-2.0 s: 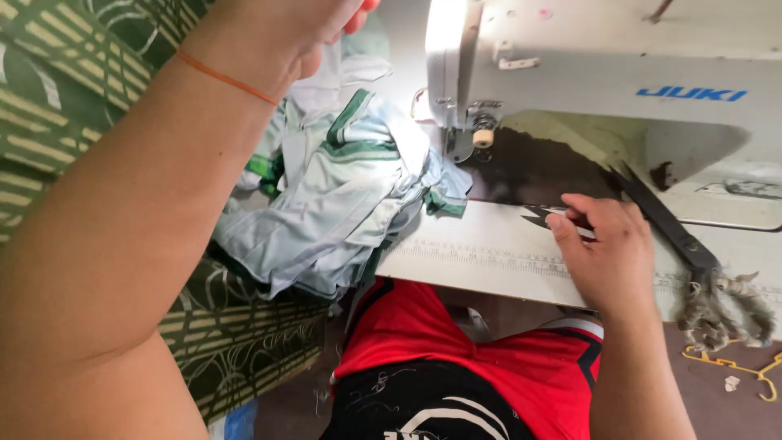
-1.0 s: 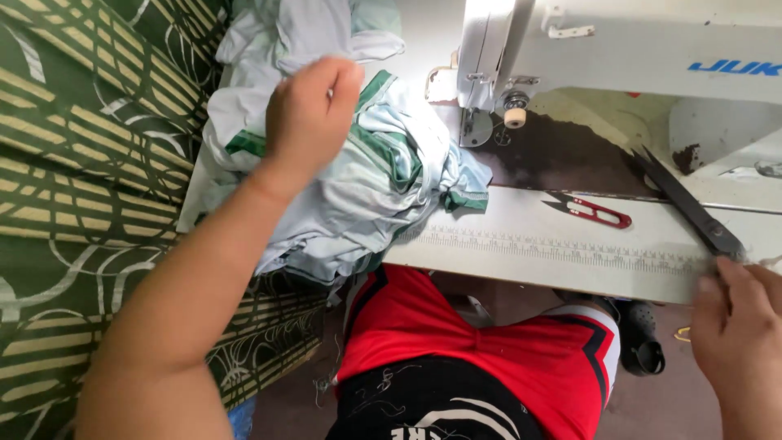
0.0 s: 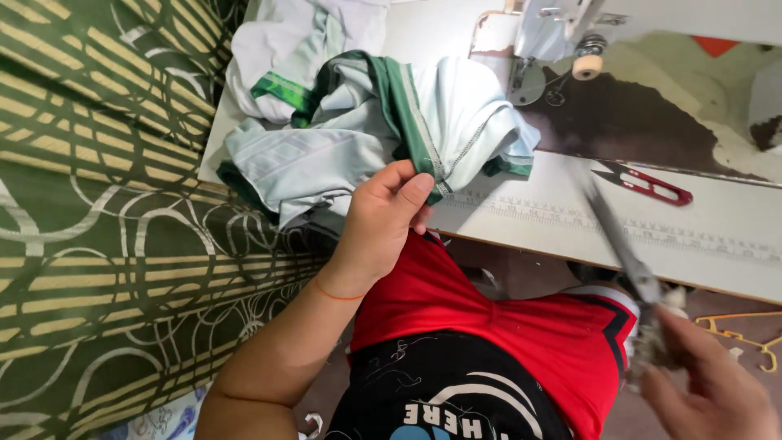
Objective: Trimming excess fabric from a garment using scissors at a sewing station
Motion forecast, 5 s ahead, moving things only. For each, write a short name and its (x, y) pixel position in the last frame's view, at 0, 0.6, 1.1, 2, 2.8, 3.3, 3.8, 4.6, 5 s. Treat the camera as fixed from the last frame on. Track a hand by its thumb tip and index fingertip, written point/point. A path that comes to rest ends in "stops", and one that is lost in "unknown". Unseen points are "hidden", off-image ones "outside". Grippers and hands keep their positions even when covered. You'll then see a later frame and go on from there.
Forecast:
large scissors with cloth-wrapped handles: (635, 271) (529, 233) (532, 247) (519, 235) (697, 233) (742, 228) (739, 224) (611, 243) (635, 265)
pale blue jersey with green trim: (397, 141) (397, 141) (406, 136) (404, 139) hidden hidden (381, 85) (382, 145) (459, 145)
left hand: (427, 179)/(430, 185) (460, 194)/(466, 188) (453, 180)/(453, 182) (460, 189)/(466, 183) unknown
right hand: (651, 362)/(666, 308) (551, 314)/(566, 270) (552, 330)/(567, 281) (538, 318)/(542, 268) (683, 322)/(706, 277) (703, 315)/(739, 276) (694, 306)/(733, 272) (618, 329)/(638, 285) (631, 349)/(647, 307)

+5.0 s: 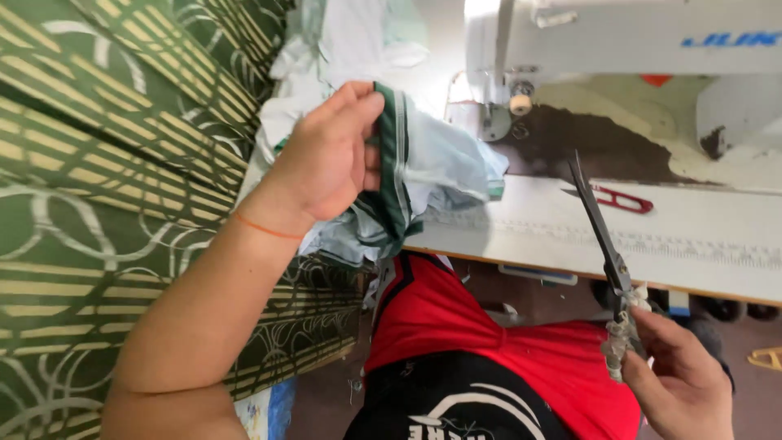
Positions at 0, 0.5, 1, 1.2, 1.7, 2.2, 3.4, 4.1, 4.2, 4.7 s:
large scissors with cloth-wrapped handles: (616, 269) (584, 289) (585, 289) (564, 296) (521, 310) (513, 298) (513, 286) (519, 298) (522, 298) (513, 296)
pale blue jersey with green trim: (422, 165) (403, 179) (392, 187) (391, 183) (389, 176) (388, 174) stops
left hand: (378, 98)/(380, 110) (453, 276)/(453, 283) (427, 274)/(424, 295) (382, 235)/(399, 221) (407, 261)/(408, 214) (441, 252)/(429, 209) (450, 253)/(439, 219) (448, 255)/(451, 247) (446, 255)/(452, 240) (440, 257)/(447, 254)
right hand: (625, 352)/(637, 310) (605, 367)/(612, 321) (607, 370)/(615, 325) (591, 373)/(594, 321) (554, 382)/(552, 329) (548, 374)/(548, 324) (549, 356)/(547, 310) (558, 370)/(553, 322) (560, 372)/(555, 323) (552, 371)/(547, 320)

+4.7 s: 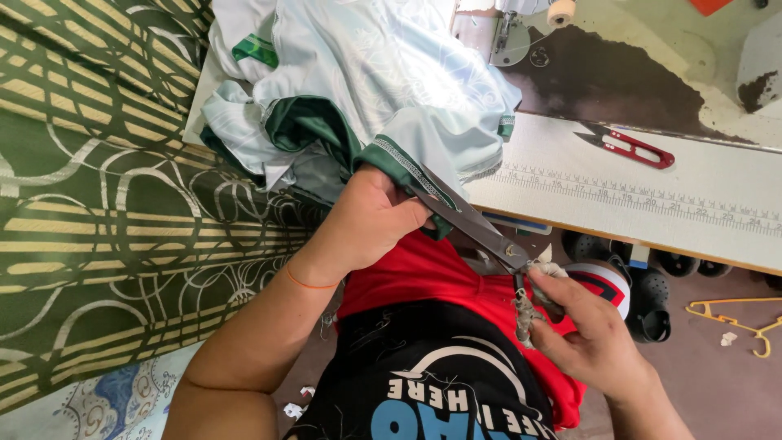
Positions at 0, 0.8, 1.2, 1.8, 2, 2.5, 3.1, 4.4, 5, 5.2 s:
large scissors with cloth-wrapped handles: (503, 247) (501, 252) (496, 246) (496, 245) (491, 244) (488, 233) (489, 234) (485, 234) (476, 224) (480, 227)
left hand: (435, 202)/(443, 199) (430, 204)/(444, 204) (437, 208)/(448, 204) (406, 187)/(412, 179) (412, 189)/(423, 179) (416, 192)/(429, 188) (416, 189)/(427, 186) (402, 184)/(398, 158) stops
right hand: (534, 324)/(538, 274) (532, 326)/(536, 278) (527, 320)/(530, 272) (529, 319)/(527, 274) (523, 317)/(523, 270) (517, 306)/(520, 260) (518, 307)/(521, 262) (514, 309)/(517, 263) (507, 299)/(507, 253) (510, 302)/(507, 255)

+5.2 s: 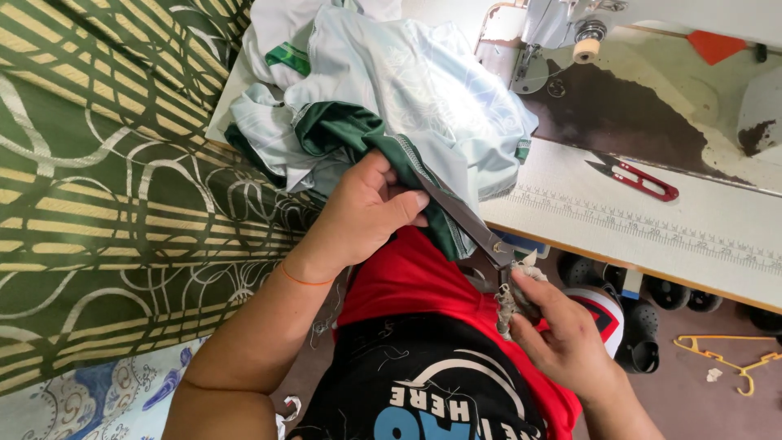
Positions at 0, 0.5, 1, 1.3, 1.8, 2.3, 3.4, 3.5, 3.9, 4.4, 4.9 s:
left hand: (426, 197)/(425, 172) (411, 174)/(410, 166) (422, 193)/(424, 174) (419, 194)/(424, 174) (407, 170)/(398, 178) (389, 157)/(395, 168) (418, 201)/(417, 165) (418, 200)/(416, 168) (419, 201)/(415, 168) (421, 197)/(420, 162) (396, 166)/(385, 143)
right hand: (516, 318)/(517, 273) (517, 318)/(519, 276) (509, 309)/(514, 264) (509, 311)/(515, 265) (513, 312)/(513, 269) (511, 319)/(513, 274) (506, 312)/(507, 268) stops

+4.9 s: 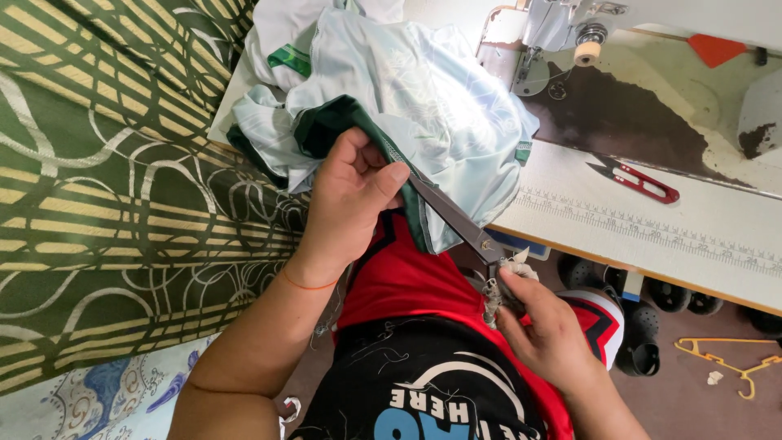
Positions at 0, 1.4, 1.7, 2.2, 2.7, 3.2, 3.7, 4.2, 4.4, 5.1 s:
large scissors with cloth-wrapped handles: (478, 240) (482, 259) (482, 257) (481, 253) (478, 244) stops
left hand: (398, 167)/(387, 144) (375, 174)/(372, 160) (396, 208)/(366, 137) (411, 206)/(369, 131) (416, 208)/(377, 134) (414, 208)/(374, 133) (415, 211)/(374, 136) (414, 210)/(374, 134) (415, 208)/(375, 132) (404, 196)/(379, 143)
right hand: (502, 312)/(505, 272) (508, 328)/(508, 289) (506, 325)/(506, 286) (505, 324)/(508, 283) (500, 314)/(504, 273) (498, 313)/(504, 272) (499, 318)/(502, 276) (496, 318)/(499, 280) (495, 318)/(497, 279) (497, 312)/(503, 275)

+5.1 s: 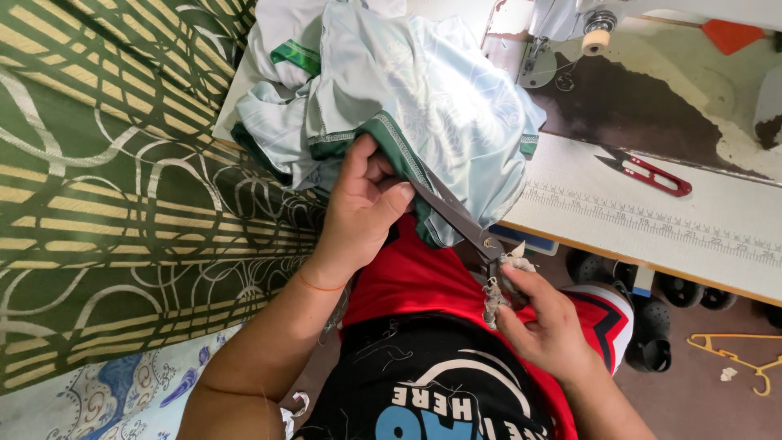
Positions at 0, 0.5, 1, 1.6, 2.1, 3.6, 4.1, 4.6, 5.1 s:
large scissors with cloth-wrapped handles: (481, 240) (476, 232) (474, 233) (477, 239) (470, 231) (474, 228) (467, 216) (471, 219) (463, 222)
left hand: (406, 190)/(381, 137) (412, 196)/(381, 145) (412, 197)/(382, 145) (381, 163)/(379, 141) (395, 181)/(384, 150) (403, 186)/(391, 150) (410, 191)/(396, 154) (374, 163)/(385, 161) (359, 153)/(357, 119)
right hand: (501, 307)/(508, 270) (495, 302)/(500, 264) (494, 303)/(497, 265) (497, 306)/(498, 269) (494, 300)/(496, 261) (496, 296)/(499, 257) (489, 280)/(491, 239) (494, 288)/(493, 251) (488, 291)/(490, 253)

